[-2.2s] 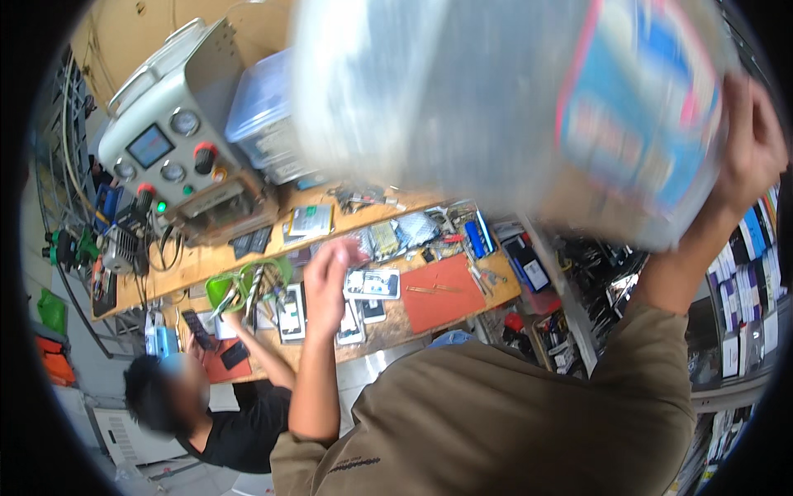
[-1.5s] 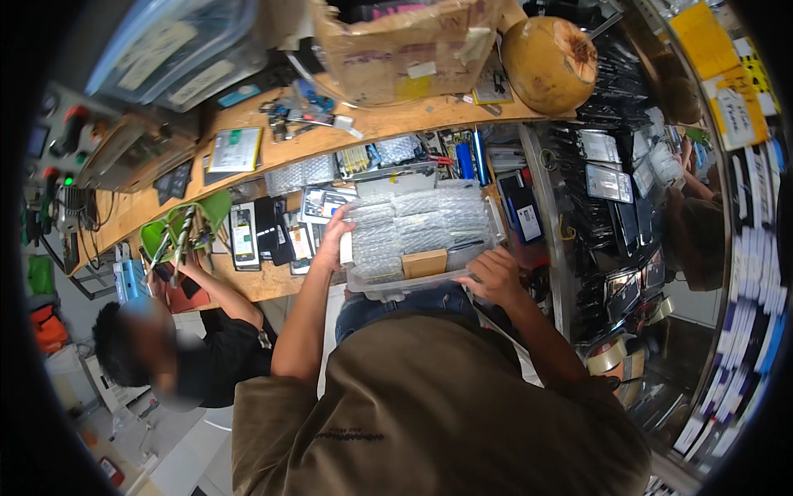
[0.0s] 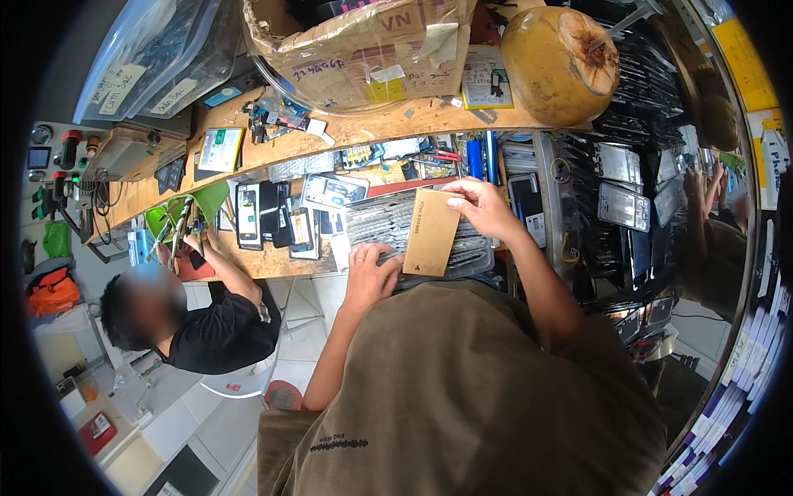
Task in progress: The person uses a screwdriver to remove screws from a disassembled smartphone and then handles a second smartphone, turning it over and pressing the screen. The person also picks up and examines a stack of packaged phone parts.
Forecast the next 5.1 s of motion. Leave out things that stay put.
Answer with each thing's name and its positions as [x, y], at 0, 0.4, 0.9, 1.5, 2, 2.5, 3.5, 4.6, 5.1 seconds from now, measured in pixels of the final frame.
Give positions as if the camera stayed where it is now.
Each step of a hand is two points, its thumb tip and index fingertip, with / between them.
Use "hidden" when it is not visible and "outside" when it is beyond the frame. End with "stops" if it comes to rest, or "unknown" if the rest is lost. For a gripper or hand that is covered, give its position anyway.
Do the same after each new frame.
flat brown cardboard box: [431, 232] [435, 233] [428, 281] stops
gray phone part in bubble wrap: hidden hidden hidden hidden hidden [463, 213] [461, 232] [456, 218] [464, 225]
left hand: [395, 271]/[400, 258] [384, 265]/[387, 255] [385, 278]/[386, 260] [417, 266]/[424, 254] [425, 276]/[446, 268] [431, 267]/[441, 259] [434, 237]/[435, 231] [425, 200]/[422, 197] [437, 225]/[439, 219]
right hand: [449, 201]/[442, 192] [468, 212]/[463, 200] [448, 292]/[442, 283] [478, 253]/[477, 249] [480, 263]/[479, 257] [482, 195]/[481, 184] [484, 231]/[483, 221] [489, 261]/[489, 262] [492, 259]/[496, 261]

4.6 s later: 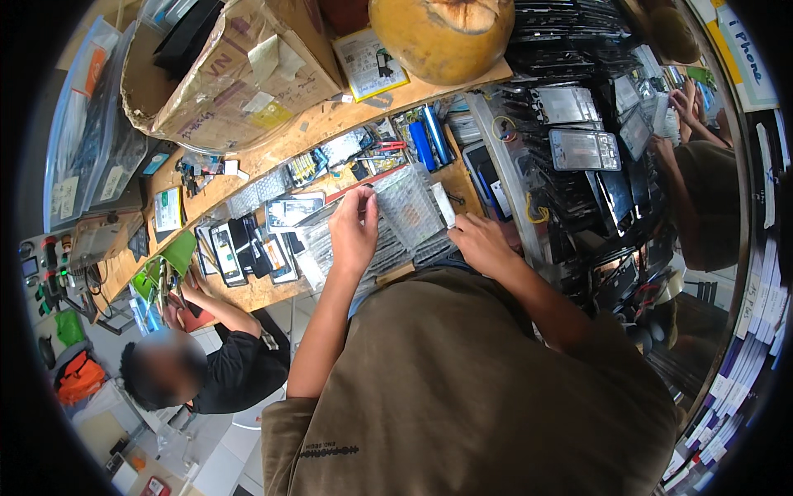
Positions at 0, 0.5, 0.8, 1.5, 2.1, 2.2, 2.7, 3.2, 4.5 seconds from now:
gray phone part in bubble wrap: [408, 207] [419, 212] [428, 237] hidden hidden hidden hidden hidden hidden
thin phone part in clear sleeve: hidden hidden hidden [346, 244] [323, 231] [325, 234] [343, 250] hidden hidden
copper-colored phone part in bubble wrap: hidden hidden hidden hidden hidden hidden hidden [354, 266] [330, 244]
left hand: [372, 199]/[368, 196] [389, 220]/[389, 214] [389, 265]/[393, 258] [342, 276]/[339, 261] [334, 260]/[330, 251] [333, 257]/[332, 249] [325, 261]/[320, 259] [345, 281]/[341, 277] [340, 282]/[338, 283]
right hand: [459, 241]/[459, 242] [459, 239]/[463, 240] [461, 240]/[464, 242] [366, 243]/[364, 241] [334, 218]/[338, 214] [339, 223]/[341, 218] [361, 250]/[362, 246] [366, 255]/[364, 251] [325, 214]/[342, 209]

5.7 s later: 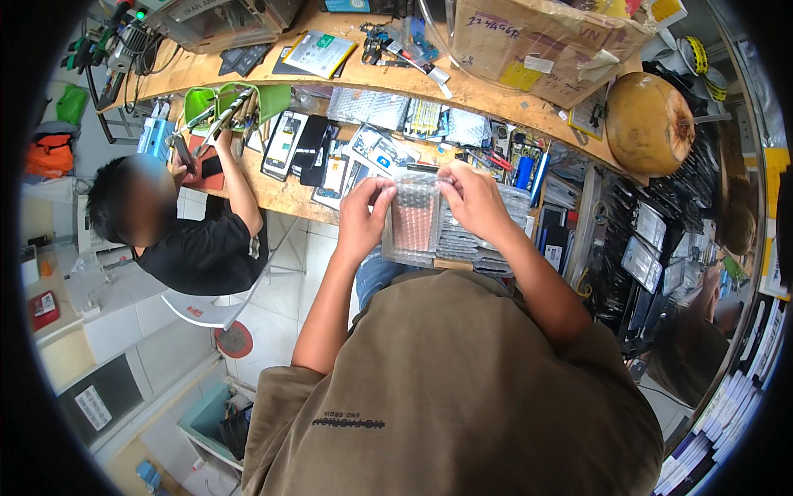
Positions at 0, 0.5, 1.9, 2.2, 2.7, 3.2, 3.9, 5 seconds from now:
copper-colored phone part in bubble wrap: [413, 216] [411, 221] [420, 212] [421, 211] [435, 205] [436, 206] [440, 232] [426, 240]
left hand: [390, 193]/[390, 189] [380, 206]/[384, 200] [394, 259]/[395, 250] [396, 254]/[400, 242] [406, 251]/[407, 239] [412, 256]/[411, 235] [408, 251]/[399, 236] [397, 250]/[397, 243]
right hand: [440, 188]/[441, 176] [440, 194]/[440, 184] [450, 191]/[453, 183] [450, 191]/[453, 183] [469, 183]/[475, 178] [473, 191]/[478, 186] [482, 235]/[481, 229] [479, 245]/[477, 237]

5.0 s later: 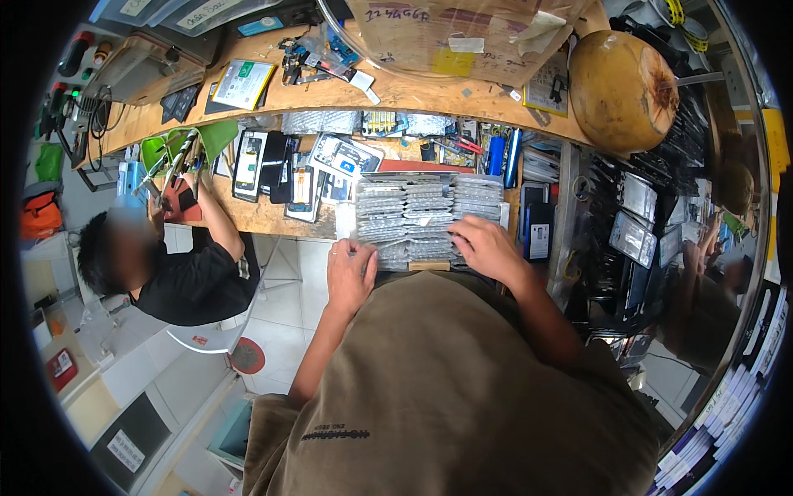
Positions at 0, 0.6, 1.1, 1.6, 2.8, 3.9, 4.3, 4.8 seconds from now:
dark phone part in bubble wrap: hidden hidden hidden hidden [484, 192] [473, 212] [480, 196] [487, 204]
left hand: [373, 256]/[371, 249] [414, 243]/[422, 227] [440, 244]/[464, 226] [434, 244]/[459, 227] [463, 186]/[462, 162] [454, 208]/[452, 203] [457, 170]/[452, 161] [452, 170]/[450, 159]
right hand: [455, 240]/[451, 232] [501, 210]/[500, 204] [488, 239]/[494, 229] [483, 227]/[489, 220] [519, 183]/[515, 179] [495, 224]/[499, 215] [501, 194]/[511, 195] [512, 212]/[517, 216]

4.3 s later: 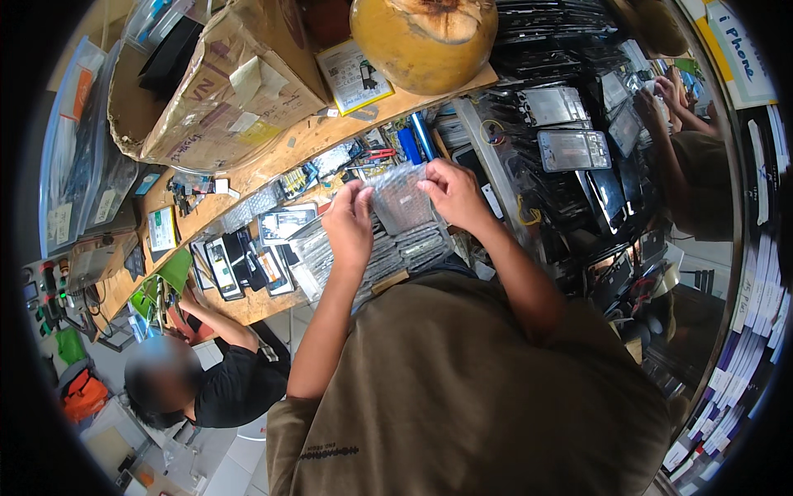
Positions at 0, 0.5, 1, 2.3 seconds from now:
left hand: [366, 188]/[359, 183] [363, 190]/[357, 182] [364, 220]/[365, 216] [408, 258]/[405, 249]
right hand: [420, 184]/[430, 179] [438, 195]/[446, 194] [424, 213]/[427, 204] [413, 198]/[419, 198]

